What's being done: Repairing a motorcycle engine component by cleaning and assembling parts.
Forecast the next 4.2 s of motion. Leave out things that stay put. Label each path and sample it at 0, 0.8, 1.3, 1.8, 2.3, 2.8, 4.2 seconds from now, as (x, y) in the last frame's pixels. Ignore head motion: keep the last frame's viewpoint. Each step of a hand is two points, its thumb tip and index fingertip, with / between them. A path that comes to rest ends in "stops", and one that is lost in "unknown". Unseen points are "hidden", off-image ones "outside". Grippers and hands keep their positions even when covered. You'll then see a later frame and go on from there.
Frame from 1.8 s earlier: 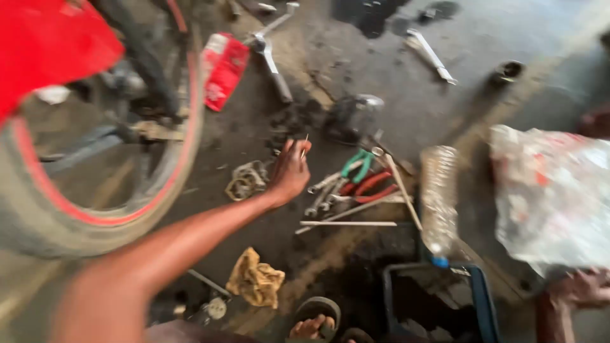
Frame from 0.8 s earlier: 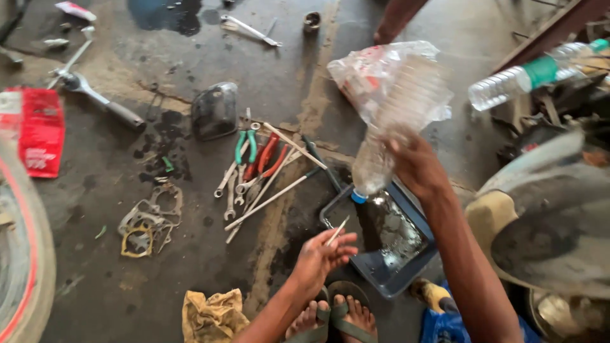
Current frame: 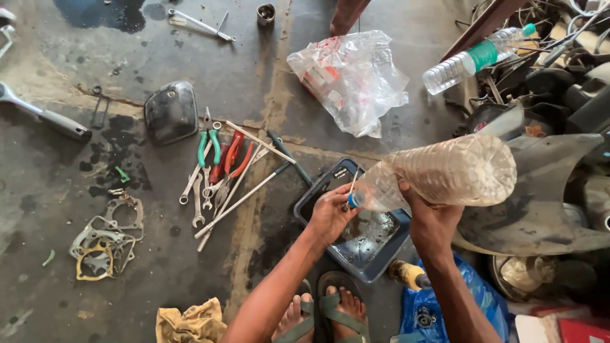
clear plastic bottle with blue cap: (434, 175) (412, 187) (419, 187) (427, 181) (437, 147) (402, 175) (400, 164)
long thin metal bolt: (353, 185) (346, 189) (345, 197) (339, 211) (341, 204) (322, 204) (334, 209)
left hand: (348, 194)/(360, 183) (348, 193)/(355, 185) (342, 209)/(348, 203) (346, 205)/(344, 208) (332, 211)/(334, 205) (327, 212)/(325, 206) (334, 213)/(341, 210)
right hand: (402, 183)/(417, 166) (395, 198)/(407, 181) (394, 200)/(411, 181) (399, 193)/(416, 176) (445, 146)/(435, 144) (406, 171)/(412, 161) (350, 236)/(335, 220)

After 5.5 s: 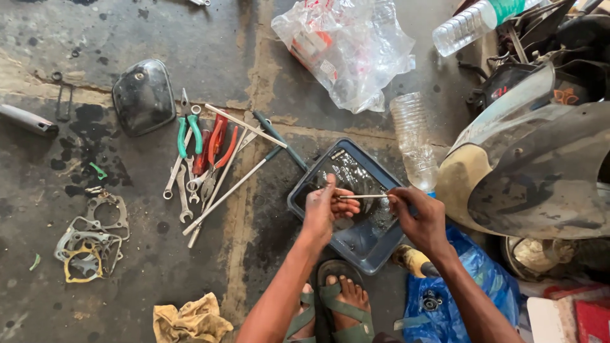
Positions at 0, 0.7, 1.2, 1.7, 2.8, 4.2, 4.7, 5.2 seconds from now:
long thin metal bolt: (362, 196) (365, 200) (349, 197) (349, 198) (348, 196) (345, 196) (358, 206) (318, 189)
left hand: (336, 180)/(348, 193) (345, 187)/(342, 205) (342, 188)/(340, 186) (346, 187)/(342, 183) (349, 192)/(346, 187) (345, 192)/(340, 182) (356, 200)/(356, 188) (330, 206)/(326, 203)
right hand: (392, 196)/(391, 194) (390, 201)/(392, 198) (374, 215)/(370, 207) (371, 230)/(362, 221) (374, 213)/(367, 211) (372, 218)/(367, 213) (357, 214)/(359, 214) (337, 186)/(349, 187)

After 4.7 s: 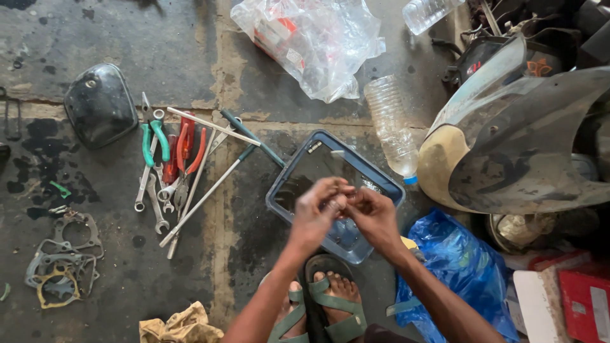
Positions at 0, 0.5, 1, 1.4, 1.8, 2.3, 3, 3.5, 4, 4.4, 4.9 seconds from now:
long thin metal bolt: (342, 199) (301, 185) (342, 171) (331, 182) (336, 178) (342, 181) (343, 177) (340, 179) (336, 187) (330, 191) (327, 188)
left hand: (338, 194)/(338, 181) (314, 202)/(310, 198) (334, 198)/(342, 187) (328, 180)/(326, 184) (314, 176)/(318, 172) (326, 182)/(325, 176) (320, 183)/(314, 170) (323, 177)/(327, 170) (319, 177)/(328, 167) (322, 179)/(329, 171) (319, 181)/(333, 176)
right hand: (342, 207)/(344, 207) (322, 179)/(334, 179) (346, 205)/(331, 195) (346, 182)/(344, 179) (357, 183)/(348, 176) (364, 183)/(366, 192) (367, 184)/(368, 200) (360, 193)/(359, 208) (352, 201)/(352, 215) (344, 211)/(341, 211) (340, 215)/(338, 215)

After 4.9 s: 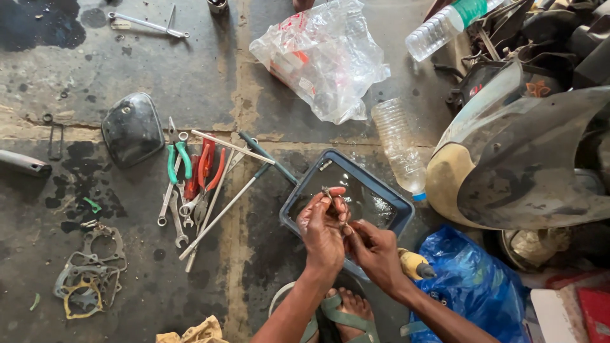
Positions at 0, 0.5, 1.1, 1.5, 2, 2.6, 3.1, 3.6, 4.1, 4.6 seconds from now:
long thin metal bolt: (334, 204) (333, 207) (338, 209) (327, 202) (324, 201) (321, 205) (322, 204) (318, 207) stops
left hand: (325, 197)/(339, 193) (326, 201)/(339, 196) (330, 195)/(342, 193) (324, 192)/(336, 196) (320, 193)/(337, 194) (316, 196)/(329, 202) (313, 197)/(332, 205) (312, 197)/(320, 211) (316, 198)/(328, 207) (312, 201)/(329, 210)
right hand: (346, 230)/(344, 231) (347, 233)/(346, 229) (346, 231)/(347, 226) (340, 231)/(343, 223) (340, 228)/(342, 222) (333, 233)/(339, 227) (334, 233)/(339, 234) (329, 235)/(336, 235) (334, 236)/(341, 234) (332, 239)/(339, 242)

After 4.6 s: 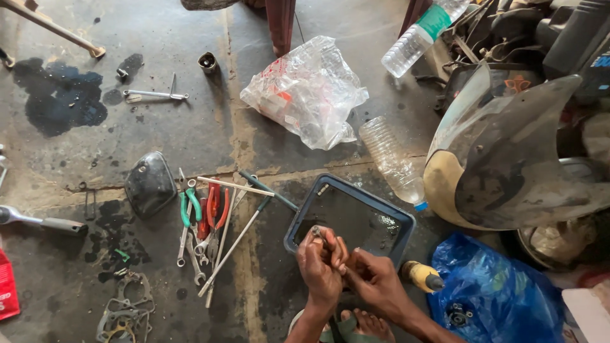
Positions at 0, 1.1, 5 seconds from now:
right hand: (342, 271)/(350, 273) (343, 270)/(350, 268) (372, 212)/(364, 201)

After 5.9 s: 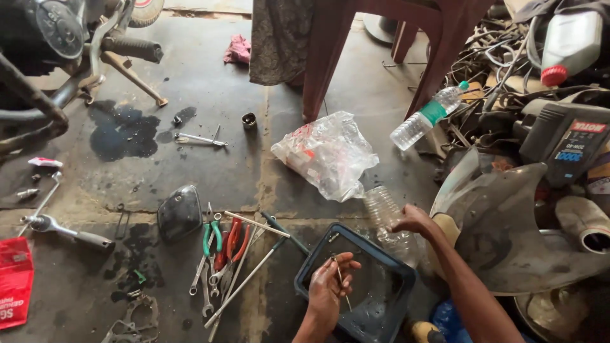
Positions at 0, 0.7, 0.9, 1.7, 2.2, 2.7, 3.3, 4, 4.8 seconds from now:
clear plastic bottle with blue cap: (391, 224) (451, 168) (460, 172) (451, 215) (453, 221) (453, 220) (441, 228) (434, 245) (428, 253)
long thin metal bolt: (342, 284) (345, 281) (348, 275) (346, 273) (348, 271) (353, 255) (352, 248) hidden hidden
left hand: (335, 262)/(349, 256) (341, 257)/(351, 260) (342, 255)/(359, 255) (352, 248)/(356, 254) (347, 244)/(364, 247) (359, 250)/(365, 247) (358, 251)/(361, 241) (363, 252)/(356, 245) (358, 253)/(355, 247)
right hand: (390, 233)/(401, 219) (438, 190)/(437, 178) (433, 197)/(427, 188) (418, 227)/(425, 213) (423, 229)/(428, 218) (442, 249)/(446, 240) (447, 259)/(450, 251) (437, 263)/(440, 254) (427, 255)/(431, 246)

